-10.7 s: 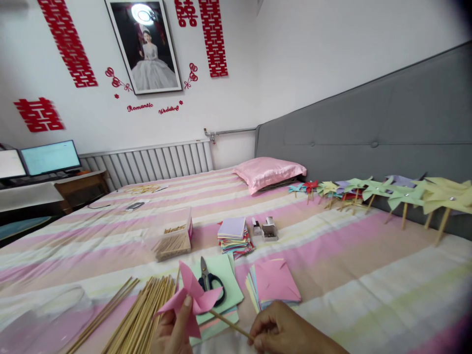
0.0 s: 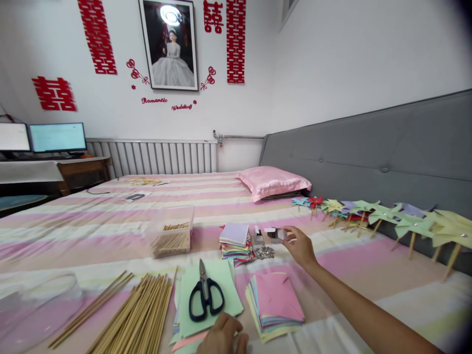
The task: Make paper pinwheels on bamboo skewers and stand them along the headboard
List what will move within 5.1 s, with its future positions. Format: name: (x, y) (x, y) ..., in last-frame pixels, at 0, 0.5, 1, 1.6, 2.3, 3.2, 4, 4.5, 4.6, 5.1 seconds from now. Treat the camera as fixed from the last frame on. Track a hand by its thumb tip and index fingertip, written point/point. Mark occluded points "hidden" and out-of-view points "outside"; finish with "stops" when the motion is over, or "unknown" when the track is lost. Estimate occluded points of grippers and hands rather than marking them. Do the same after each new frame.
small thumbtack box tray: (278, 235) (285, 232) (291, 239) stops
pink paper square with diagonal slits: (278, 296) (278, 296) (278, 296) (278, 296) (278, 296) (279, 290) (280, 287) (303, 254) (300, 256) (273, 304)
right hand: (284, 240)/(281, 229) (286, 239)/(291, 234) (282, 298)/(278, 282) (277, 315)/(272, 296) (283, 313)/(275, 294) (287, 295)/(278, 299) (294, 279)/(282, 274) (318, 257)/(316, 255) (316, 258)/(313, 255) (291, 281)/(282, 277)

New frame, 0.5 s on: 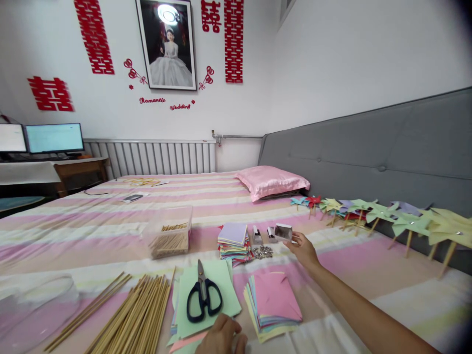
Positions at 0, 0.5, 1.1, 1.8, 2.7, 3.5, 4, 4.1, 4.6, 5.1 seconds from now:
pink paper square with diagonal slits: (276, 296) (276, 296) (276, 296) (276, 296) (277, 289) (278, 287) (300, 253) (298, 255) (271, 304) (264, 321)
right hand: (285, 239)/(289, 233) (280, 298)/(275, 282) (275, 315)/(270, 296) (281, 313)/(273, 294) (285, 295)/(275, 299) (292, 279)/(280, 273) (315, 257)/(314, 254) (313, 257)/(310, 255) (288, 281)/(279, 276) (279, 292)/(268, 281)

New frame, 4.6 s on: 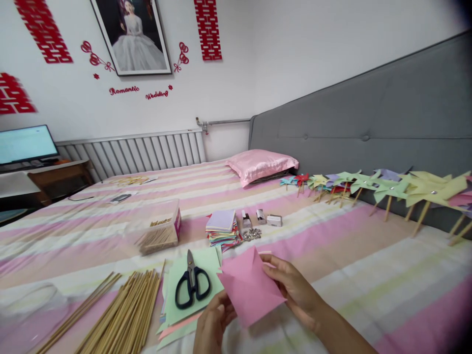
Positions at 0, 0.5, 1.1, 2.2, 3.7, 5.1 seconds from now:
pink paper square with diagonal slits: (250, 286) (243, 303) (245, 311) (230, 300) (245, 331) (250, 329)
left hand: (226, 302)/(235, 289) (234, 301)/(236, 301) (236, 301)/(236, 316) (228, 296)/(231, 287) (243, 319)/(255, 315) (252, 324)/(245, 344)
right hand: (263, 264)/(256, 260) (254, 275)/(247, 266) (254, 280)/(250, 271) (247, 299)/(246, 277) (253, 334)/(254, 336) (254, 329)/(259, 326)

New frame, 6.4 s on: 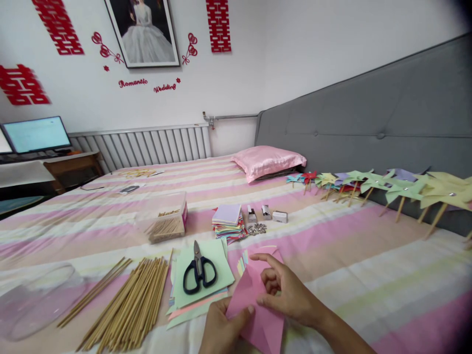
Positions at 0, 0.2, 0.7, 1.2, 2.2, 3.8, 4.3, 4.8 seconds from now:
pink paper square with diagonal slits: (256, 308) (256, 308) (243, 302) (234, 295) (240, 295) (245, 295) (248, 311) (246, 306)
left hand: (255, 305)/(257, 312) (255, 306)/(256, 311) (242, 295)/(244, 295) (232, 289)/(235, 287) (242, 293)/(242, 294) (245, 294)/(248, 291) (250, 303)/(253, 305) (245, 300)/(245, 304)
right hand: (261, 302)/(251, 259) (262, 303)/(250, 261) (259, 287)/(256, 255) (258, 306)/(245, 299) (247, 292)/(253, 297) (248, 290)/(250, 255) (251, 306)/(246, 263) (249, 299)/(247, 261)

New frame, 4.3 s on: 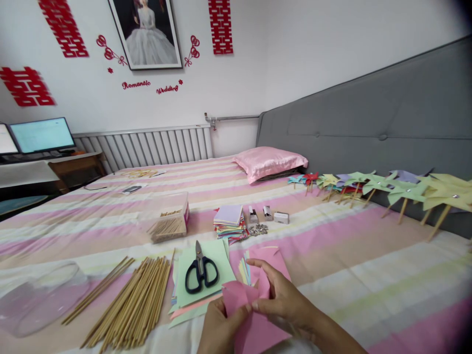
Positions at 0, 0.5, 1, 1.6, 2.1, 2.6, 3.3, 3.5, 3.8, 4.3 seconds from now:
pink paper square with diagonal slits: (250, 310) (248, 305) (243, 306) (227, 292) (228, 292) (235, 289) (237, 289) (237, 289) (236, 290) (243, 293)
left hand: (252, 302)/(254, 304) (247, 299)/(247, 303) (245, 295)/(244, 296) (231, 285)/(231, 280) (234, 284)/(234, 284) (237, 287)/(233, 276) (240, 288)/(239, 288) (240, 288)/(238, 289) (242, 287)/(240, 282) (244, 290)/(244, 283)
right hand: (253, 305)/(248, 263) (251, 298)/(249, 260) (260, 269)/(260, 251) (251, 318)/(236, 309) (239, 308)/(240, 309) (243, 288)/(246, 295) (242, 286)/(245, 296) (242, 287)/(246, 294) (245, 285)/(254, 262) (247, 282)/(254, 260)

